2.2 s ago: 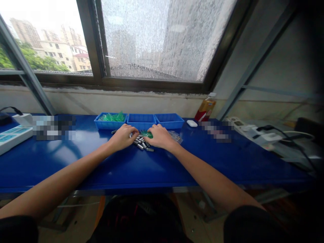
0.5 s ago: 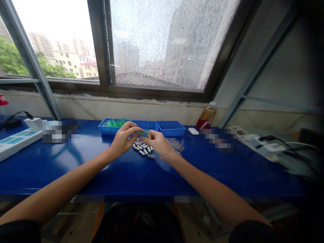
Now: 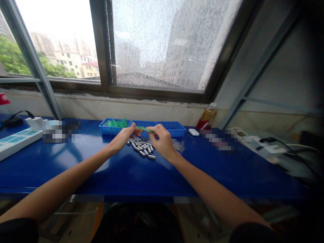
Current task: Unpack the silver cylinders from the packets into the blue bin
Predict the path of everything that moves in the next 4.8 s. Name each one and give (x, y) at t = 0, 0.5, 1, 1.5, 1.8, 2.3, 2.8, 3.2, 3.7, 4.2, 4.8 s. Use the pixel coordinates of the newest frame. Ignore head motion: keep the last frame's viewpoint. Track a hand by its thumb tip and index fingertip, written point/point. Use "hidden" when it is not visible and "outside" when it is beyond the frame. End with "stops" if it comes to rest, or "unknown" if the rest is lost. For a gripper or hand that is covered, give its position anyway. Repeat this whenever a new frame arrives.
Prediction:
green plastic packet: (141, 129) (114, 114) (123, 122) (125, 121) (125, 122) (125, 122) (125, 124) hidden hidden hidden hidden
clear plastic packet: hidden hidden hidden hidden hidden hidden hidden hidden (141, 137) (142, 132) (176, 120)
left hand: (140, 129)/(143, 135) (112, 113)/(110, 109) (124, 121)/(121, 119) (124, 119)/(122, 120) (124, 121)/(122, 125) (124, 122)/(121, 125) (122, 121)/(117, 114) (143, 144)/(143, 141) (140, 136)/(141, 138) (136, 133)/(136, 133) (124, 143)/(126, 139)
right hand: (149, 132)/(145, 130) (147, 136)/(144, 131) (145, 137)/(144, 133) (155, 139)/(154, 137) (152, 143)/(151, 139) (152, 144)/(151, 139) (154, 147)/(153, 142) (151, 137)/(151, 139) (144, 137)/(140, 138) (145, 131)/(142, 142) (177, 119)/(175, 118)

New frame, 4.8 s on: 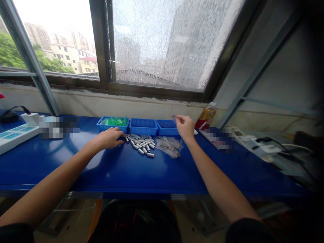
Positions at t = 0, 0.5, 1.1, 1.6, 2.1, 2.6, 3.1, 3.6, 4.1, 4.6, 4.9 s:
silver cylinder: hidden hidden (121, 137) (138, 136) (141, 136) (150, 125) hidden hidden hidden hidden hidden
silver cylinder: hidden hidden hidden hidden hidden hidden (136, 136) (141, 136) (140, 135) (141, 135) (151, 128)
left hand: (123, 141)/(125, 137) (118, 137)/(115, 137) (122, 138)/(118, 138) (139, 139)/(142, 131) (139, 139)/(139, 137) (135, 145)/(137, 145) (136, 139)/(136, 137) (140, 142)/(141, 138) (138, 135)/(135, 142) (138, 135)/(138, 140) (140, 153)/(144, 150)
right hand: (177, 117)/(175, 117) (168, 127)/(162, 124) (143, 141)/(140, 140) (141, 142)/(138, 137) (143, 134)/(143, 141) (151, 125)/(151, 128) (145, 133)/(146, 133) (143, 137)/(144, 139) (142, 139)/(141, 137) (141, 139)/(143, 140) (151, 128)/(153, 131)

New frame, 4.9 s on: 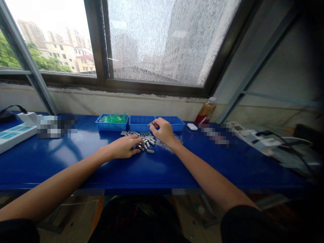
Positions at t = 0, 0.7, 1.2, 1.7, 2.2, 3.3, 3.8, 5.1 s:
silver cylinder: hidden (138, 134) (139, 131) (149, 122) hidden hidden hidden hidden
silver cylinder: hidden hidden hidden hidden (136, 137) (140, 128) (138, 131) hidden
left hand: (140, 150)/(144, 146) (136, 132)/(133, 140) (138, 133)/(136, 137) (137, 145)/(139, 142) (137, 139)/(135, 140) (138, 131)/(139, 127) (136, 128)/(135, 136) (138, 135)/(138, 132)
right hand: (151, 125)/(152, 127) (140, 139)/(140, 136) (139, 137)/(140, 133) (150, 122)/(151, 125) (148, 127)/(150, 124) (142, 128)/(142, 133) (139, 135)/(139, 131) (141, 133)/(142, 137)

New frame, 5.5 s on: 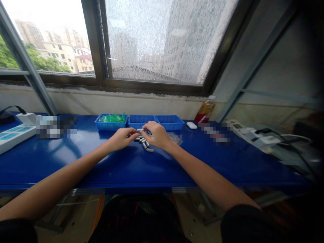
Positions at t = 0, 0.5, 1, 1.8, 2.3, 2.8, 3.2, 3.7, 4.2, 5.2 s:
silver cylinder: (141, 130) (152, 124) hidden hidden hidden hidden hidden hidden hidden hidden
silver cylinder: hidden (133, 139) (137, 131) (152, 122) hidden hidden hidden hidden hidden hidden
silver cylinder: hidden hidden hidden hidden (124, 136) (137, 134) (137, 131) (150, 122) hidden hidden
left hand: (137, 135)/(138, 136) (133, 140)/(131, 140) (135, 130)/(135, 133) (128, 138)/(123, 136) (122, 136)/(121, 137) (135, 132)/(133, 138) (134, 130)/(135, 132) (124, 134)/(127, 131) (128, 138)/(135, 130) (128, 145)/(128, 143)
right hand: (142, 131)/(143, 131) (152, 123)/(154, 122) (138, 134)/(140, 134) (152, 123)/(154, 123) (152, 123)/(154, 124) (137, 137)/(137, 135) (137, 134)/(138, 136) (152, 122)/(153, 124) (150, 128)/(152, 124) (149, 127)/(148, 120)

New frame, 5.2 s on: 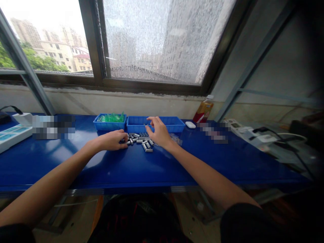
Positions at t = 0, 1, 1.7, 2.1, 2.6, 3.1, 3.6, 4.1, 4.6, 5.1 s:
silver cylinder: (127, 140) (134, 134) (135, 130) (151, 123) hidden hidden hidden hidden hidden hidden
silver cylinder: hidden hidden hidden (127, 140) (135, 134) (136, 131) (150, 123) hidden hidden hidden
silver cylinder: hidden hidden hidden hidden hidden hidden (132, 143) (136, 136) (137, 133) (137, 130)
left hand: (127, 145)/(127, 143) (133, 131)/(129, 140) (133, 129)/(132, 134) (125, 140)/(123, 140) (133, 132)/(131, 139) (134, 133)/(136, 133) (130, 144)/(132, 142) (133, 136)/(133, 138) (135, 135)/(136, 135) (135, 132)/(135, 133)
right hand: (148, 126)/(147, 120) (135, 138)/(134, 136) (136, 133)/(136, 132) (151, 122)/(153, 123) (136, 138)/(136, 134) (136, 136)/(138, 134) (151, 122)/(153, 124) (136, 139)/(137, 133) (137, 135)/(139, 137) (138, 135)/(138, 134)

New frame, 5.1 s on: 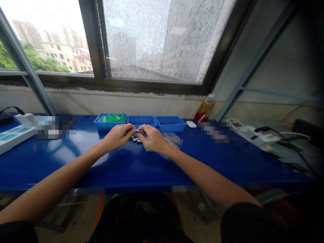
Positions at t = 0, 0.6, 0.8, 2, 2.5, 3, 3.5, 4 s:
silver cylinder: (137, 130) (152, 123) hidden hidden hidden hidden hidden hidden
silver cylinder: hidden (128, 136) (129, 138) (138, 130) (152, 122) hidden hidden hidden
silver cylinder: hidden hidden hidden hidden (135, 139) (135, 132) (138, 130) (147, 123)
left hand: (136, 131)/(136, 133) (125, 137)/(128, 135) (128, 138)/(127, 138) (136, 129)/(137, 133) (134, 142)/(134, 138) (132, 131)/(132, 135) (137, 133)/(137, 130) (135, 138)/(129, 134)
right hand: (138, 134)/(139, 133) (151, 123)/(153, 123) (151, 126)/(151, 127) (137, 133)/(138, 130) (152, 122)/(154, 123) (137, 137)/(137, 130) (140, 130)/(141, 136) (147, 124)/(148, 124)

